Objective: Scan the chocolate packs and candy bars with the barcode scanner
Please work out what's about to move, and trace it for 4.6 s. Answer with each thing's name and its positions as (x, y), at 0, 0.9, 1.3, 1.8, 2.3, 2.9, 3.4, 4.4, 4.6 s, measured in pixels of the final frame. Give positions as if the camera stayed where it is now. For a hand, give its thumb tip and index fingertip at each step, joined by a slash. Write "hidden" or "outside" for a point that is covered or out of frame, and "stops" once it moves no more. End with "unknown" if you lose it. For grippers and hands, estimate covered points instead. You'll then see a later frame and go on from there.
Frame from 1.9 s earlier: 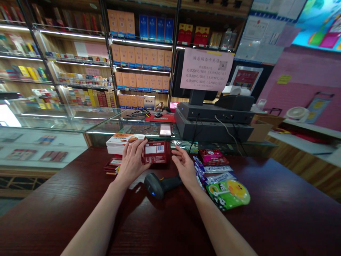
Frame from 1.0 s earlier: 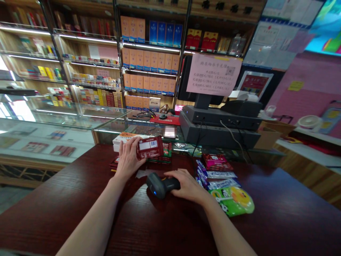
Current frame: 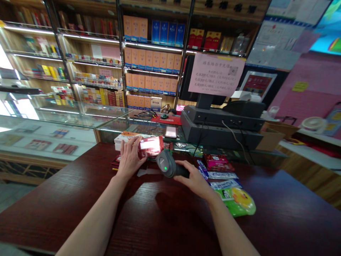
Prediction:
black barcode scanner: (171, 167) (160, 189) stops
green and brown chocolate pack: (150, 146) (153, 148) (160, 152) (168, 158) (169, 158) (170, 155) (169, 159) (168, 155) (171, 153)
left hand: (144, 154)/(141, 137) (147, 155)/(144, 137) (152, 158)/(152, 139) (157, 162)/(161, 143) (160, 165)/(161, 143) (155, 155)/(156, 141) (153, 155)/(157, 155) (152, 154)/(157, 151) (156, 156)/(159, 147)
right hand: (174, 177)/(173, 164) (167, 201)/(161, 180) (177, 166)/(175, 158) (179, 161)/(179, 161) (179, 162)/(180, 164) (180, 162)/(182, 160) (185, 161)/(182, 156) (179, 167)/(181, 150) (181, 166)/(183, 149)

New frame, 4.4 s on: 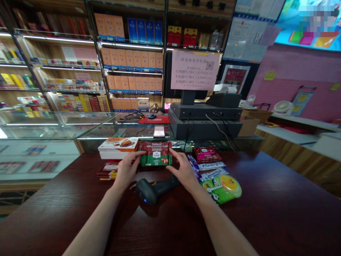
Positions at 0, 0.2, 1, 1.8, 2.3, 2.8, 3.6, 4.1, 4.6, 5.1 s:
green and brown chocolate pack: (156, 156) (159, 153) (154, 150) (152, 149) (150, 148) stops
left hand: (140, 157)/(145, 153) (143, 159)/(146, 149) (144, 159)/(144, 146) (143, 157)/(142, 152) (140, 158)/(144, 152) (138, 159)/(142, 152) (137, 159)/(141, 151) (140, 159)/(146, 153) (148, 155)/(154, 152) (168, 155)/(175, 152)
right hand: (169, 166)/(169, 149) (170, 165)/(171, 147) (164, 160)/(165, 145) (160, 158)/(162, 146) (158, 156)/(159, 148) (158, 154)/(158, 147) (161, 154)/(160, 145) (174, 156)/(171, 146) (187, 155)/(184, 147) (202, 155)/(199, 148)

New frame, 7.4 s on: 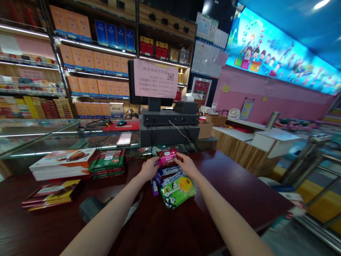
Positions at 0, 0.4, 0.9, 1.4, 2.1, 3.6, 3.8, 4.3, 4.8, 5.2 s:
pink and brown chocolate pack: (167, 156) (154, 155) (134, 155) (118, 156) (108, 158) (98, 175) (99, 176) (98, 178) (102, 166) (102, 166)
left hand: (158, 165)/(161, 158) (144, 165)/(149, 157) (123, 166)/(128, 157) (105, 171)/(110, 157) (97, 174)/(100, 160) (88, 169)/(86, 173) (90, 169)/(88, 173) (92, 168)/(89, 170) (95, 172)/(95, 158) (100, 179)/(94, 156)
right hand: (175, 160)/(173, 154) (164, 160)/(161, 153) (148, 163)/(146, 150) (135, 167)/(133, 152) (131, 169)/(126, 155) (120, 170)/(123, 169) (121, 169)/(125, 164) (120, 170)/(119, 171) (119, 177)/(122, 157) (126, 174)/(121, 156)

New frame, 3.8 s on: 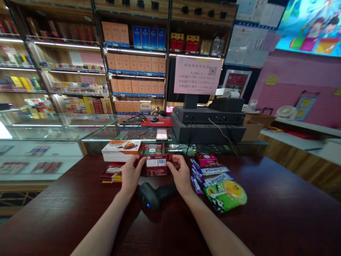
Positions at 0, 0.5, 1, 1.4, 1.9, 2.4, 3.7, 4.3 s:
pink and brown chocolate pack: (156, 165) (155, 166) (158, 157) (158, 156) (158, 157) (155, 160) (146, 156) (145, 156)
left hand: (145, 157)/(142, 161) (146, 157)/(142, 158) (148, 161)/(147, 149) (150, 168)/(147, 147) (151, 168)/(146, 147) (148, 170)/(150, 149) (139, 165)/(140, 148) (138, 165)/(139, 148)
right hand: (169, 162)/(171, 158) (168, 163)/(167, 163) (166, 168)/(169, 151) (171, 167)/(170, 149) (171, 167)/(169, 150) (170, 170)/(165, 153) (164, 195)/(159, 180) (163, 205)/(153, 189)

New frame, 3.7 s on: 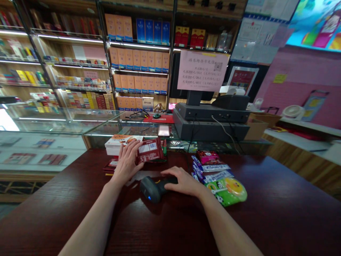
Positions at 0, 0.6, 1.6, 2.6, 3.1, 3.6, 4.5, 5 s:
black barcode scanner: (159, 188) (157, 189) (168, 166) (156, 190) (158, 188) stops
pink and brown chocolate pack: (149, 151) (148, 150) (145, 149) (147, 150) (149, 150) (156, 154) (160, 154) (161, 152)
left hand: (141, 160)/(143, 143) (140, 160)/(142, 143) (138, 159)/(140, 142) (139, 159)/(140, 142) (141, 159)/(143, 143) (147, 163)/(151, 146) (152, 162)/(147, 142) (153, 162)/(147, 146)
right hand: (165, 188)/(160, 174) (163, 198)/(155, 183) (170, 176)/(168, 162) (163, 200)/(156, 183) (164, 186)/(159, 174) (170, 160)/(172, 150) (170, 159)/(171, 156) (170, 158)/(172, 156)

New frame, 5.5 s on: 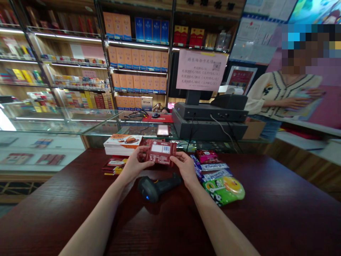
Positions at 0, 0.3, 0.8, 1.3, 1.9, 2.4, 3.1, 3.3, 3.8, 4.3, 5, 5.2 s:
pink and brown chocolate pack: (160, 151) (161, 153) (161, 154) (159, 156) (154, 144) (152, 142) (152, 142) (156, 142) stops
left hand: (154, 162)/(150, 149) (151, 156)/(150, 149) (148, 154)/(145, 152) (143, 154)/(145, 154) (141, 142)/(143, 144) (143, 141)/(142, 143) (141, 141)/(142, 145) (142, 141)/(143, 144) (156, 146)/(161, 144) (179, 151)/(183, 149) (196, 157)/(199, 151) (198, 158)/(199, 151)
right hand: (171, 156)/(172, 154) (174, 155)/(173, 154) (175, 155)/(175, 155) (176, 160)/(172, 154) (164, 156)/(165, 143) (161, 151)/(162, 141) (161, 152)/(162, 140) (162, 153)/(163, 138) (173, 157)/(172, 145) (193, 159)/(190, 149) (214, 160)/(211, 151) (216, 159)/(213, 152)

